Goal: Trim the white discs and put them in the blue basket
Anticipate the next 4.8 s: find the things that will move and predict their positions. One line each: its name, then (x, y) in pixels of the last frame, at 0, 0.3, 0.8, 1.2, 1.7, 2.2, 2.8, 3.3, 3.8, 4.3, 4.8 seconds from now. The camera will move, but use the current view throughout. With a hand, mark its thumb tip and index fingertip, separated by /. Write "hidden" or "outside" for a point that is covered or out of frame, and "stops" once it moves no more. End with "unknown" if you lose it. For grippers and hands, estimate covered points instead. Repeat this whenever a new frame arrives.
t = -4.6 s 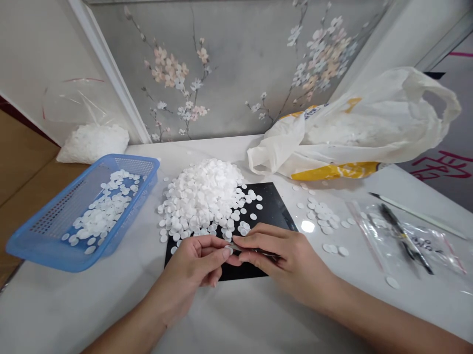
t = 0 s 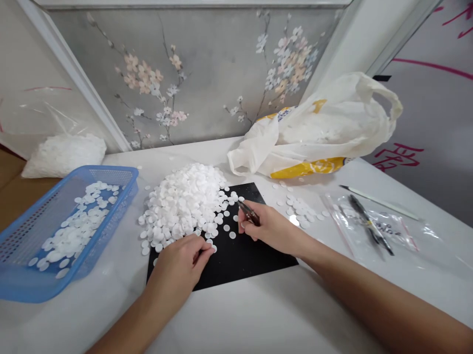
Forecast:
metal thread snips: (249, 212) (242, 230) (250, 205) (233, 226) (235, 221) (226, 243) (227, 238) (229, 231) (226, 230) (234, 222) (230, 227)
left hand: (212, 247)/(208, 259) (208, 237)/(203, 250) (195, 240)/(194, 248) (205, 244)/(206, 245) (204, 244)/(207, 251) (196, 247)/(195, 258) (182, 247)/(185, 252) (209, 257)/(202, 258) (188, 236)/(186, 254) (203, 242)/(200, 250) (208, 235)/(205, 251)
right hand: (244, 226)/(242, 227) (234, 234)/(236, 237) (239, 218)/(238, 220) (228, 225)/(233, 232) (222, 237)/(225, 237) (219, 255)/(219, 252) (222, 246)/(225, 248) (222, 244)/(224, 242) (218, 234)/(220, 239) (227, 233)/(228, 236) (212, 245)/(218, 247)

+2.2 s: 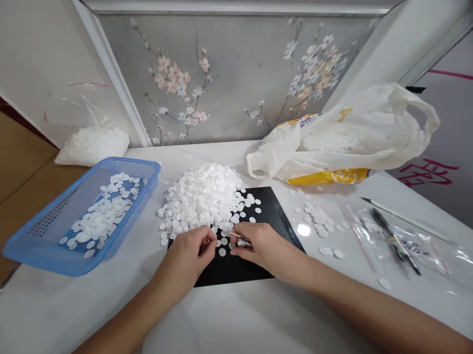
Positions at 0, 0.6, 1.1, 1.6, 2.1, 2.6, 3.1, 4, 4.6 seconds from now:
metal thread snips: (242, 240) (244, 235) (246, 228) (243, 227) (252, 220) (250, 224) (256, 217) (249, 228) (245, 232)
left hand: (214, 240)/(213, 251) (203, 238)/(206, 242) (225, 251)/(218, 251) (208, 228)/(206, 245) (219, 237)/(215, 244) (228, 229)/(224, 245) (223, 228)/(212, 253) (210, 232)/(204, 243) (205, 218)/(198, 246)
right hand: (235, 250)/(236, 247) (238, 243)/(241, 244) (239, 240)/(242, 238) (235, 231)/(237, 236) (244, 230)/(245, 233) (233, 239)/(237, 242) (244, 232)/(248, 228) (238, 239)/(242, 238) (236, 241)/(241, 242)

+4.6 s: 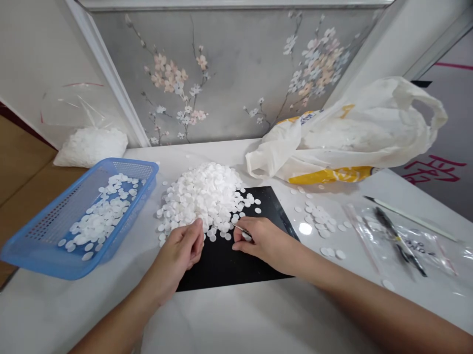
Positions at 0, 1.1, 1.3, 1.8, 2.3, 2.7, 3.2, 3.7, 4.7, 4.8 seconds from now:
metal thread snips: (245, 234) (266, 219) (240, 326) (299, 265) (283, 344) (282, 227) (255, 237) (278, 232) (282, 284) (294, 302)
left hand: (203, 220)/(196, 249) (196, 223)/(196, 257) (95, 201)/(101, 216) (138, 208)/(139, 202) (220, 252)/(225, 228) (238, 296)/(242, 252) (216, 245)/(219, 247) (215, 252)/(217, 259) (194, 233)/(202, 234) (195, 235)/(202, 237)
right hand: (236, 243)/(241, 244) (239, 223)/(228, 223) (250, 292)/(215, 274) (296, 270)/(272, 237) (304, 298)/(266, 267) (284, 220)/(262, 212) (254, 238)/(249, 242) (270, 231)/(264, 241) (276, 286)/(253, 293) (279, 286)/(255, 301)

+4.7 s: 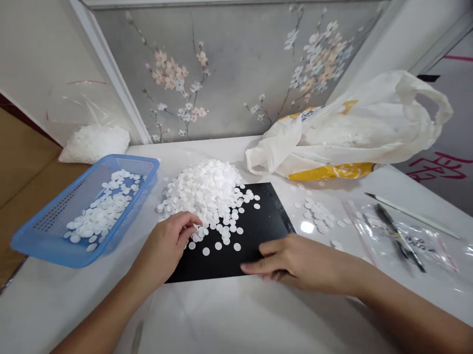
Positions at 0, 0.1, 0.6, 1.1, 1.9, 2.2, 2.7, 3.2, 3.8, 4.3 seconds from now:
metal thread snips: (276, 275) (288, 293) (277, 286) (277, 287) (276, 299) (265, 253) (249, 252) (247, 257) stops
small white disc: hidden hidden hidden hidden (220, 241) (224, 242) (225, 246) (229, 253) stops
left hand: (192, 227)/(200, 228) (193, 228)/(200, 231) (203, 248)/(204, 251) (211, 238)/(211, 233) (222, 236)/(221, 234) (227, 239)/(228, 242) (229, 242)/(228, 247) (231, 248)/(232, 250) (234, 249)/(234, 251) (235, 249)/(234, 253)
right hand: (271, 277)/(248, 284) (273, 278)/(250, 291) (286, 282)/(236, 277) (290, 288)/(242, 292) (274, 286)/(235, 278) (263, 249)/(241, 243) (250, 251)/(230, 229) (251, 256)/(230, 238) stops

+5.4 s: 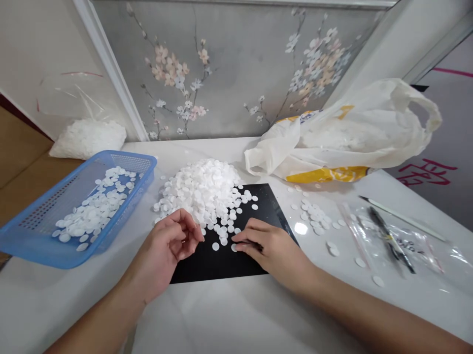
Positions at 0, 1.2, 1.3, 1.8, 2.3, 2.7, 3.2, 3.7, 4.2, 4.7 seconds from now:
metal thread snips: (251, 245) (264, 231) (266, 226) (266, 230) (262, 232) (243, 245) (241, 248) (242, 249) (256, 224) (256, 252)
small white disc: (234, 247) (231, 244) (228, 243) (236, 238) (226, 240) (227, 245) (229, 247) (229, 249) (229, 252) hidden
left hand: (192, 231)/(193, 233) (234, 241)/(230, 249) (232, 237)/(227, 247) (239, 243)/(234, 242) (233, 237)/(228, 241) (234, 243)/(233, 246) (236, 246)/(236, 249) (235, 246)/(235, 251) (235, 251)/(237, 246) (242, 272)/(255, 240)
right hand: (241, 242)/(234, 243) (241, 237)/(243, 234) (243, 229)/(242, 234) (237, 239)/(246, 244) (251, 229)/(247, 237) (249, 246)/(230, 227) (247, 250)/(228, 232) (246, 252)/(228, 234) (255, 230)/(244, 217) (234, 254)/(236, 255)

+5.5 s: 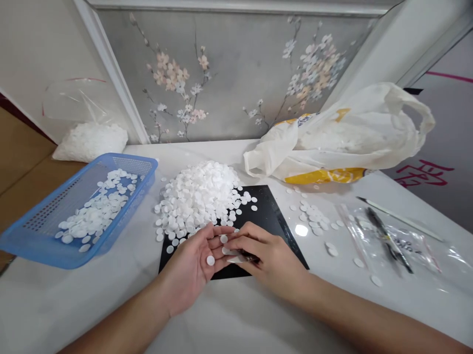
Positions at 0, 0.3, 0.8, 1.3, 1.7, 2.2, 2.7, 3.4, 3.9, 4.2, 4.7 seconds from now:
metal thread snips: (248, 256) (257, 233) (253, 234) (249, 228) (241, 237) (252, 213) (251, 212) (239, 228) (241, 225) (246, 219) (245, 212)
left hand: (215, 225)/(232, 230) (223, 229)/(236, 238) (236, 239)/(239, 245) (198, 213)/(196, 234) (212, 228)/(214, 245) (220, 239)/(226, 239) (221, 227)/(216, 243) (212, 220)/(214, 233) (215, 231)/(219, 235) (217, 226)/(214, 239) (220, 229)/(212, 244)
right hand: (237, 252)/(227, 251) (236, 240)/(244, 256) (234, 243)/(246, 257) (241, 231)/(242, 232) (245, 235)/(239, 237) (243, 224)/(243, 228) (246, 230)/(245, 228) (233, 230)/(228, 229) (233, 226)/(230, 227) (235, 224)/(238, 226) (237, 223)/(241, 226)

